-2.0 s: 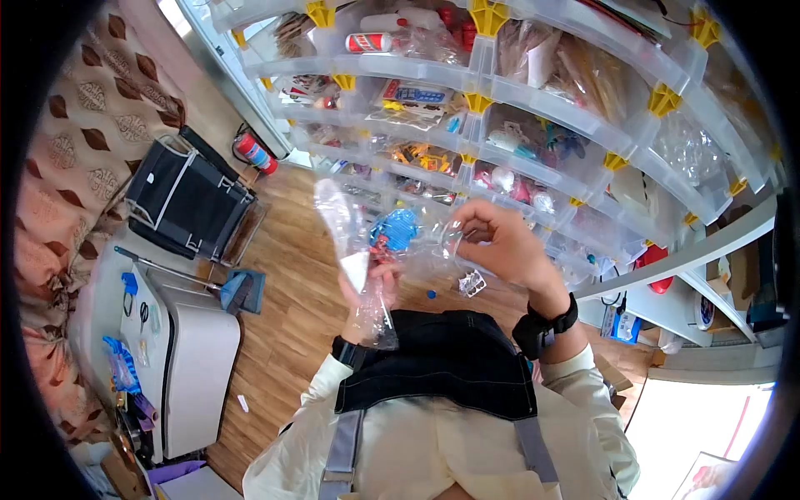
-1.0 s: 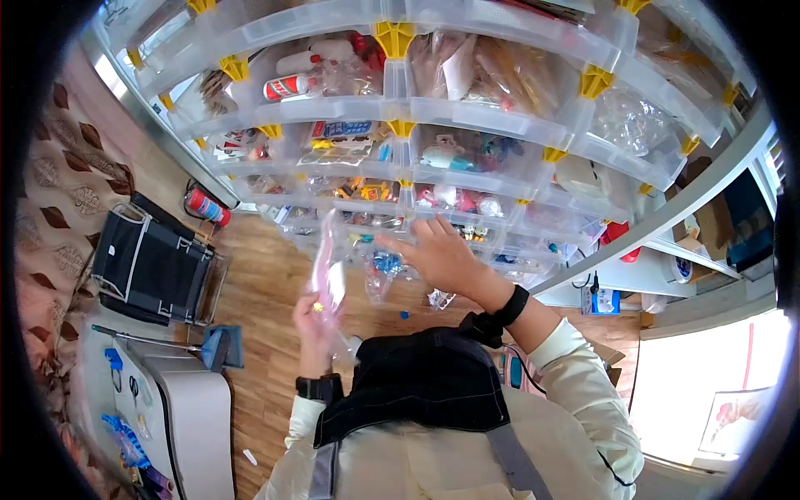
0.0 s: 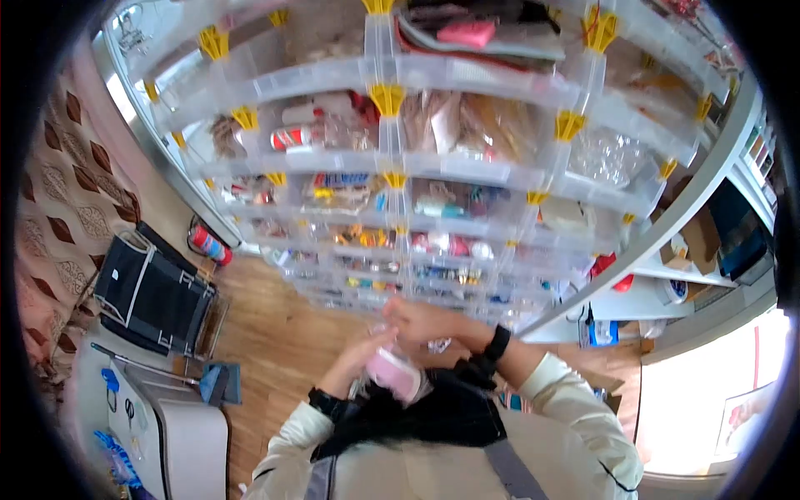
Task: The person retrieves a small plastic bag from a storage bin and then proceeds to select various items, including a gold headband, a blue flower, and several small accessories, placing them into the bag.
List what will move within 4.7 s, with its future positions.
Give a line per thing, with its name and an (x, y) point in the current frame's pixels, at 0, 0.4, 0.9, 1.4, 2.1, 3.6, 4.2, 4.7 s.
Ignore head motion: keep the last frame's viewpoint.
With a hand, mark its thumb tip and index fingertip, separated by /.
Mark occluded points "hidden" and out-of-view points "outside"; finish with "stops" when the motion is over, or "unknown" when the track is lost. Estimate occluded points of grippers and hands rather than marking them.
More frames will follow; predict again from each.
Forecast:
clear packet with pink and white card: (392, 372) (337, 385) (317, 404) (327, 386) (335, 398) (333, 393) (328, 406) (326, 402)
clear bag with blue toy: (383, 324) (372, 332) (339, 357) (350, 340) (357, 347) (351, 350) (341, 365) (345, 363)
left hand: (389, 327)/(396, 331) (347, 337)/(348, 336) (315, 363)/(313, 369) (325, 342)/(325, 353) (332, 353)/(331, 360) (330, 353)/(332, 356) (321, 371)/(321, 378) (322, 364)/(323, 374)
right hand: (391, 329)/(387, 313) (437, 200)/(441, 194) (457, 225)/(452, 213) (487, 196)/(485, 186) (435, 213)/(433, 196) (500, 20)/(486, 7) (442, 16)/(444, 2) (450, 213)/(446, 200)

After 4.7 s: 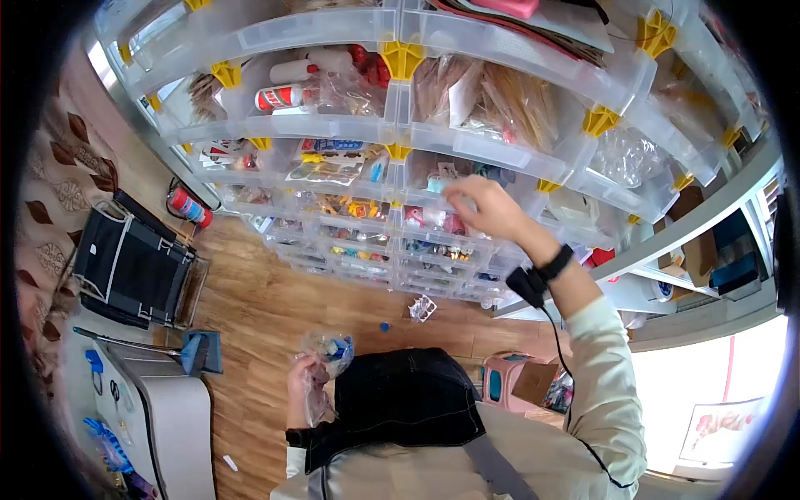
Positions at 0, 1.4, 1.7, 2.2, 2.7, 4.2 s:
clear packet with pink and white card: (315, 392) (326, 384) (314, 397) (320, 389) (330, 383) (316, 387)
clear bag with blue toy: (334, 350) (349, 339) (330, 352) (343, 346) (356, 340) (333, 354)
packet with pale blue card: (439, 181) (443, 180) (440, 181) (479, 183) (532, 226) hidden
left hand: (310, 352)/(310, 362) (323, 341)/(322, 352) (307, 359)/(307, 366) (319, 347)/(319, 357) (331, 344)/(330, 352) (311, 354)/(311, 364)
right hand: (458, 197)/(455, 181) (459, 165)/(467, 152) (458, 166)/(466, 153) (494, 188)/(495, 180) (544, 247)/(547, 253) (495, 1)/outside

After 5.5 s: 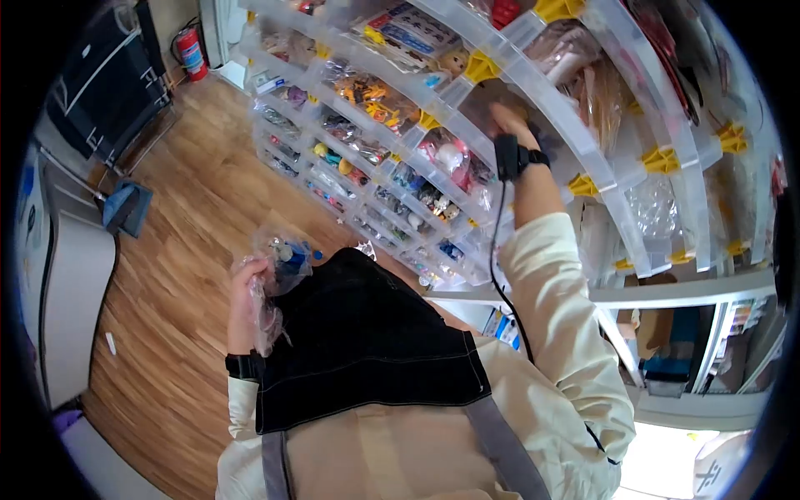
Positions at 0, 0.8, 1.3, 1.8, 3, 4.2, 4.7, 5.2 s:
clear packet with pink and white card: (264, 312) (276, 335) (266, 345) (234, 293) (234, 302) (274, 287) (247, 283) (194, 255)
clear bag with blue toy: (288, 256) (284, 284) (272, 288) (258, 236) (266, 244) (313, 240) (280, 236) (229, 215)
blue fabric flower: hidden hidden hidden hidden (542, 156) (549, 197) (561, 91) (506, 16)
left hand: (260, 258)/(264, 263) (260, 284)/(262, 285) (251, 293)/(253, 294) (233, 238)/(230, 242) (241, 247)/(237, 250) (286, 235)/(286, 237) (254, 233)/(257, 236) (199, 202)/(201, 213)
right hand: (483, 100)/(486, 105) (524, 128)/(540, 107) (517, 112)/(523, 99) (517, 154)/(517, 148) (528, 151)/(531, 147) (555, 207)/(558, 204) (570, 117)/(599, 88) (514, 44)/outside

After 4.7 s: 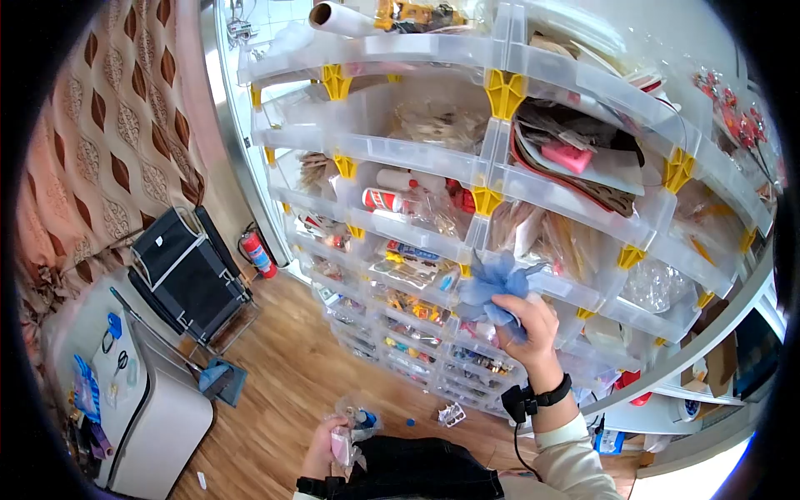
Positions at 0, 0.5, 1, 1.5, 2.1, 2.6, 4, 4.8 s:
clear packet with pink and white card: (341, 447) (301, 430) (291, 362) (291, 346) (256, 363) (259, 356) (255, 362) (260, 351)
clear bag with blue toy: (361, 419) (324, 406) (316, 348) (314, 331) (269, 343) (271, 336) (275, 348) (279, 339)
blue fabric flower: (498, 290) (435, 243) (439, 318) (403, 300) (322, 257) (276, 187) (327, 186) (327, 186)
left hand: (343, 418)/(345, 420) (300, 398)/(303, 405) (301, 337)/(304, 339) (302, 322)/(304, 327) (258, 342)/(260, 345) (261, 333)/(265, 336) (261, 345)/(264, 348) (268, 335)/(279, 339)
right hand: (502, 313)/(501, 294) (453, 278)/(438, 251) (439, 343)/(439, 327) (412, 322)/(409, 303) (334, 278)/(324, 260) (296, 193)/(282, 182) (309, 203)/(316, 204) (473, 105)/(475, 94)

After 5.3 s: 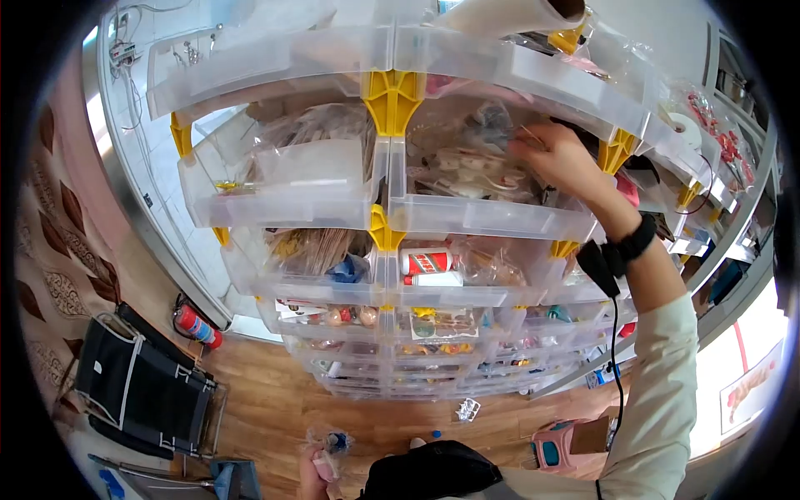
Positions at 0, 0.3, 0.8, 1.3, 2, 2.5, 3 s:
clear packet with pink and white card: (325, 467) (327, 462) (314, 429) (293, 426) (310, 415) (315, 413) (325, 423)
clear bag with blue toy: (334, 442) (336, 438) (320, 400) (306, 406) (326, 398) (331, 394) (343, 402)
gray-blue flower in clear bag: (490, 127) (507, 154) (351, 254) (284, 274) (315, 272) stops
clear bag of cream decorations: (472, 171) (472, 171) (472, 171) (472, 171) (472, 171) (471, 163) (498, 154)
left hand: (315, 446)/(318, 447) (321, 439)/(323, 439) (299, 402)/(306, 402) (288, 402)/(294, 404) (307, 392)/(312, 395) (315, 391)/(320, 393) (323, 400)/(327, 401)
right hand: (518, 147)/(520, 137) (540, 162)/(539, 170) (387, 289)/(366, 265) (300, 271)/(311, 274) (516, 216)/(521, 205) (518, 184)/(510, 167) (519, 170)/(507, 165)

